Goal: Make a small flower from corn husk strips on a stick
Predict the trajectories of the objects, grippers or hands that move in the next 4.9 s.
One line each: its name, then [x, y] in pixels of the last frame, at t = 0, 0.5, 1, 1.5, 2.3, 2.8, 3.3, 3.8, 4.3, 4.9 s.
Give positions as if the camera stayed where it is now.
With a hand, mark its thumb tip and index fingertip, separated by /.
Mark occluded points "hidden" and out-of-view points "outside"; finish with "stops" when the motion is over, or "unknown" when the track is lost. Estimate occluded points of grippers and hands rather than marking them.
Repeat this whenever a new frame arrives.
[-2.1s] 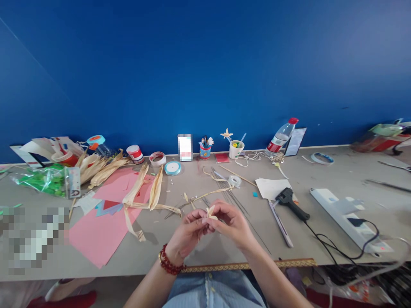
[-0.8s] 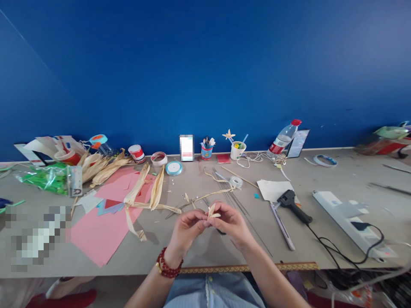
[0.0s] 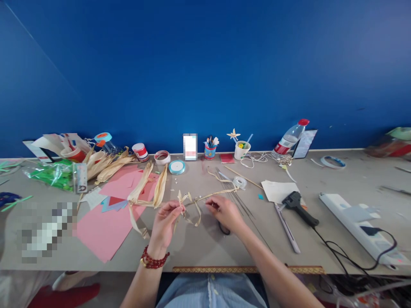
corn husk flower: [182, 200] [173, 201] [177, 199] [202, 203] [209, 208] stops
small corn husk petal: [190, 197] [190, 197] [193, 194] [210, 206] [214, 208] hidden hidden hidden hidden hidden
left hand: [180, 207]/[178, 207] [172, 207]/[171, 207] [176, 206]/[175, 206] [200, 209]/[198, 210] [207, 214]/[203, 214] stops
right hand: [209, 205]/[207, 207] [194, 199]/[193, 197] [197, 190]/[197, 193] [214, 207]/[217, 211] [215, 215]/[215, 220] [216, 213]/[217, 219] [217, 207]/[219, 213] [218, 206]/[220, 213] [217, 207]/[218, 214] [212, 210]/[214, 218]

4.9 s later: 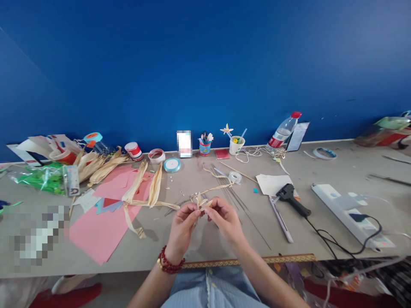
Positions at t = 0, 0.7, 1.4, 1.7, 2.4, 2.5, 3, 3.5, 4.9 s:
black hot glue gun: [288, 194] [289, 195] [314, 191] [323, 200] [227, 217] [226, 217] [226, 216] [227, 216] hidden
right hand: [206, 207]/[208, 215] [295, 205]/[297, 198] [314, 197]/[307, 195] [311, 205]/[306, 201] [221, 225]/[220, 226] stops

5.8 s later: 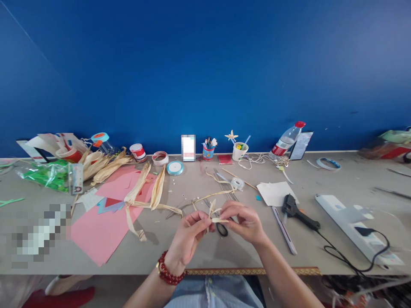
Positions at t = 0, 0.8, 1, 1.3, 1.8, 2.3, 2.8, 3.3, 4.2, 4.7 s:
right hand: [224, 222]/[221, 221] [223, 218]/[219, 220] [223, 219]/[219, 220] [222, 218]/[218, 220] [221, 218]/[217, 220] [221, 217]/[217, 221] [218, 217]/[221, 220] [213, 222]/[215, 223] stops

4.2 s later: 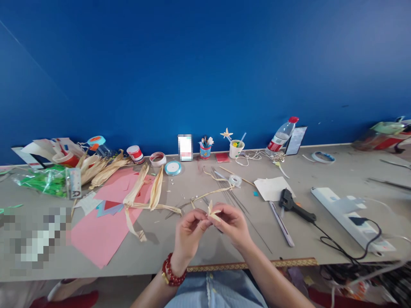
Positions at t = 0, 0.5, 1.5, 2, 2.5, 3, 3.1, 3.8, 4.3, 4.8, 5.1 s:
corn husk flower: [212, 212] [210, 210] [210, 210] [211, 208] [211, 210] [211, 211] [211, 211] [203, 205] [202, 205] stops
left hand: [210, 220]/[208, 224] [209, 219]/[207, 222] [207, 217]/[206, 217] [206, 215]/[206, 217] [206, 217]/[208, 219] [206, 217]/[208, 219] [206, 217]/[207, 217] [204, 214]/[201, 214] [198, 211]/[200, 209] [201, 211]/[199, 215] [199, 212]/[198, 215]
right hand: [210, 217]/[211, 221] [210, 215]/[212, 219] [210, 214]/[211, 212] [209, 212]/[210, 220] [210, 215]/[210, 222] [210, 216]/[211, 223] [210, 215]/[212, 222] [210, 216]/[209, 215] [207, 218]/[206, 222] stops

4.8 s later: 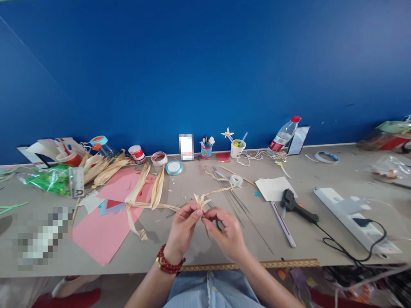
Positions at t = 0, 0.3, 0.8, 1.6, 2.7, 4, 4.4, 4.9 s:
corn husk flower: [201, 204] [199, 203] [200, 210] [179, 188] [178, 202] [208, 219] [209, 219] [209, 215]
black-handled scissors: [219, 223] [219, 223] [219, 223] [219, 223] [219, 223] [219, 223] [219, 223] [220, 214]
thin corn husk strip: hidden hidden hidden hidden [206, 208] [208, 199] [205, 194] [198, 193]
left hand: [201, 211]/[200, 214] [200, 211]/[199, 214] [200, 216]/[199, 217] [181, 195]/[181, 199] [177, 210]/[179, 213] [200, 220]/[200, 223] [201, 219]/[203, 221] [199, 218]/[203, 219]
right hand: [206, 219]/[206, 224] [204, 219]/[205, 224] [204, 220]/[203, 223] [235, 204]/[231, 206] [201, 200]/[204, 204] [209, 200]/[211, 203] [208, 200]/[210, 208] [226, 221]/[227, 220]

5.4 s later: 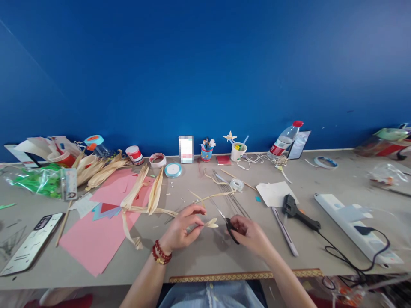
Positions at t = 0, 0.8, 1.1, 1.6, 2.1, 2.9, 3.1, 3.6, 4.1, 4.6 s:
corn husk flower: [211, 224] [215, 229] [215, 230] [215, 229] [212, 226] [216, 230] [215, 231] [215, 232] [202, 224] [194, 219]
black-handled scissors: [227, 223] [220, 222] [219, 222] [220, 223] [221, 221] [219, 206] [219, 207] [220, 209] [217, 212] [214, 220]
thin corn husk strip: [198, 198] [206, 203] [207, 204] [207, 202] [208, 201] hidden hidden hidden hidden hidden
left hand: [200, 228]/[205, 230] [203, 232]/[207, 234] [203, 232]/[207, 234] [203, 231]/[207, 233] [201, 228]/[205, 230] [203, 232]/[207, 235] [203, 233]/[207, 237] [204, 234]/[207, 236] [197, 229]/[195, 231] [192, 227]/[189, 229]
right hand: [228, 230]/[232, 231] [222, 229]/[225, 231] [220, 229]/[224, 232] [221, 229]/[225, 234] [221, 226]/[229, 233] [212, 215]/[215, 212] [212, 216]/[217, 213] [213, 218]/[216, 214] [220, 222]/[221, 215] [221, 226]/[218, 220]

